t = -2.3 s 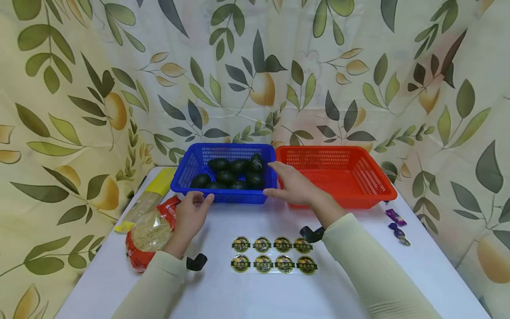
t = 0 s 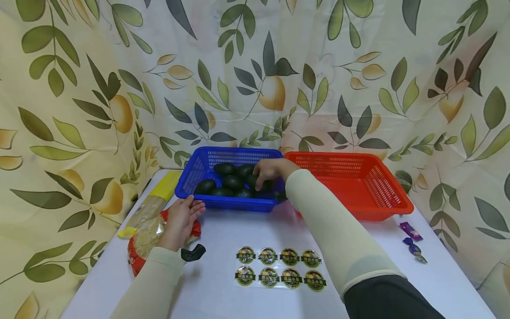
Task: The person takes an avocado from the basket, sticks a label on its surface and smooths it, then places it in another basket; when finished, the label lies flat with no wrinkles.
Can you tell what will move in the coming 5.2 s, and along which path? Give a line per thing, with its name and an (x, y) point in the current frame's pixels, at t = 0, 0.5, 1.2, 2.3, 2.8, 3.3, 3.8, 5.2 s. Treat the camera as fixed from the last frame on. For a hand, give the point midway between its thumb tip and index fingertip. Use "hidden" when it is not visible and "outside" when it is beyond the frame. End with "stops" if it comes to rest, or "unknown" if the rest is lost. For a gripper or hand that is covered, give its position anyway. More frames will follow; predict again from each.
dark green avocado: (261, 183) (266, 176) (280, 212) (271, 221) stops
round gold and black label: (245, 255) (245, 255) (245, 255) (245, 255) (245, 255) (245, 255) (246, 254) (276, 221)
left hand: (201, 196) (202, 196) (202, 197) (202, 197) (218, 207) (249, 253) (251, 256) (280, 225)
right hand: (263, 181) (272, 177) (285, 212) (284, 216) (284, 221) (260, 246) (256, 254) (293, 224)

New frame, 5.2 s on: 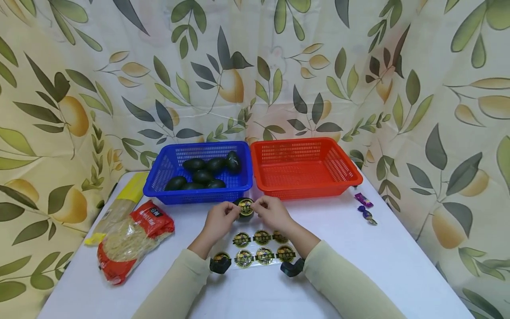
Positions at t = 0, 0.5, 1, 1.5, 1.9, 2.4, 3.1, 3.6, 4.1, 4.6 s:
dark green avocado: (244, 212) (244, 210) (244, 216) (243, 218) (245, 217) (242, 216) (244, 216) (277, 200) (276, 160) (271, 164)
round gold and black label: (245, 207) (244, 204) (245, 213) (241, 214) (245, 211) (243, 211) (247, 213) (282, 196) (279, 157) (272, 161)
left hand: (249, 210) (248, 206) (243, 208) (245, 207) (253, 207) (250, 206) (248, 208) (268, 197) (276, 190) (276, 190)
right hand: (261, 207) (260, 206) (260, 207) (250, 212) (254, 208) (252, 209) (251, 214) (286, 197) (286, 160) (280, 162)

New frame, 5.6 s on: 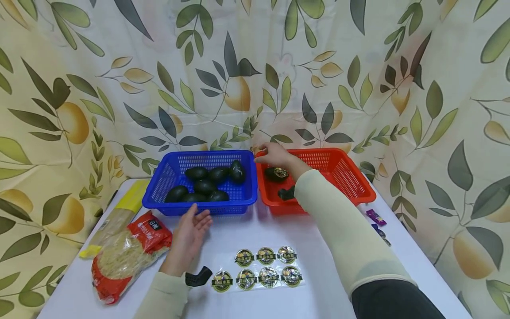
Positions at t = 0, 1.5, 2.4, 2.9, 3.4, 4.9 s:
dark green avocado: (237, 172) (233, 172) (238, 185) (245, 223) stops
left hand: (207, 205) (166, 202) (167, 201) (167, 201) (167, 201) (246, 260)
right hand: (265, 155) (238, 173) (245, 186) (254, 224) (255, 218) (255, 255)

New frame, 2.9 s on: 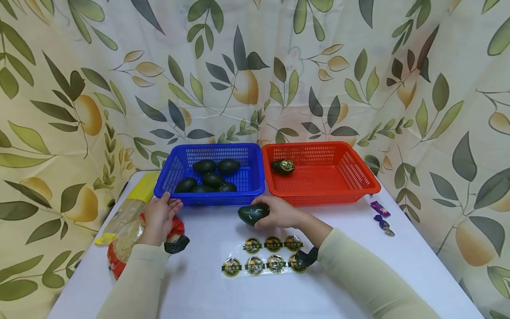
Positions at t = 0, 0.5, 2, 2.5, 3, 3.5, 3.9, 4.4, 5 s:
round gold and black label: (252, 245) (252, 245) (252, 247) (255, 243) (255, 216) (254, 208) (253, 208) stops
left hand: (177, 192) (177, 192) (254, 249) (256, 243) (257, 220) (257, 208) (255, 209) (255, 214) (258, 211)
right hand: (262, 215) (262, 210) (263, 244) (264, 238) (270, 216) (270, 209) (269, 211) (269, 209) (264, 208)

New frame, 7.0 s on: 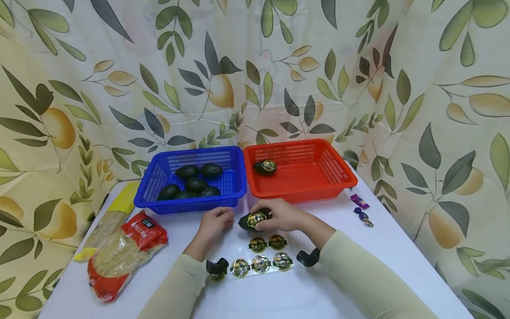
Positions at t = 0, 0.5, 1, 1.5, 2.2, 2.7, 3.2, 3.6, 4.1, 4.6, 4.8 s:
dark green avocado: (254, 221) (284, 184) (288, 162) stops
dark green avocado: (211, 171) (211, 171) (211, 171) (211, 171) (211, 171) (211, 171) (211, 171) (211, 171) (211, 171) (208, 159) (213, 155)
round gold and black label: (257, 219) (288, 181) (288, 159) stops
left hand: (242, 211) (267, 200) (269, 195) (269, 195) (266, 201) (202, 204) (168, 200) stops
right hand: (262, 219) (294, 181) (295, 158) (294, 160) (294, 159) (272, 148) (227, 161) (215, 160) (215, 169) (215, 157) (221, 154)

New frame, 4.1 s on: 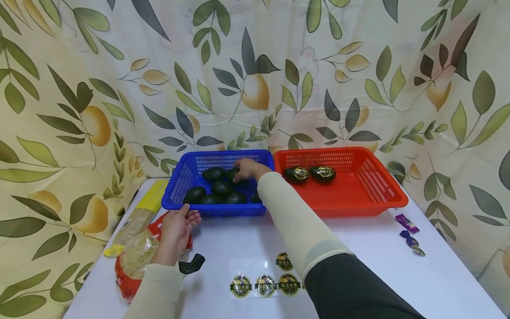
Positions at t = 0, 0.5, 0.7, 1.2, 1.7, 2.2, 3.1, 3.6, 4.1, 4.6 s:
dark green avocado: (238, 175) (236, 163) (243, 160) (267, 197) (265, 229) stops
round gold and black label: (284, 261) (284, 261) (284, 261) (284, 261) (284, 261) (284, 261) (284, 261) (284, 261) (283, 262) (275, 251)
left hand: (196, 205) (196, 204) (197, 204) (198, 204) (198, 204) (197, 204) (237, 227) (283, 265) (284, 264) (279, 251)
right hand: (243, 173) (244, 160) (252, 159) (275, 195) (273, 228) (274, 223) (288, 235) (294, 261) (295, 258) (284, 245)

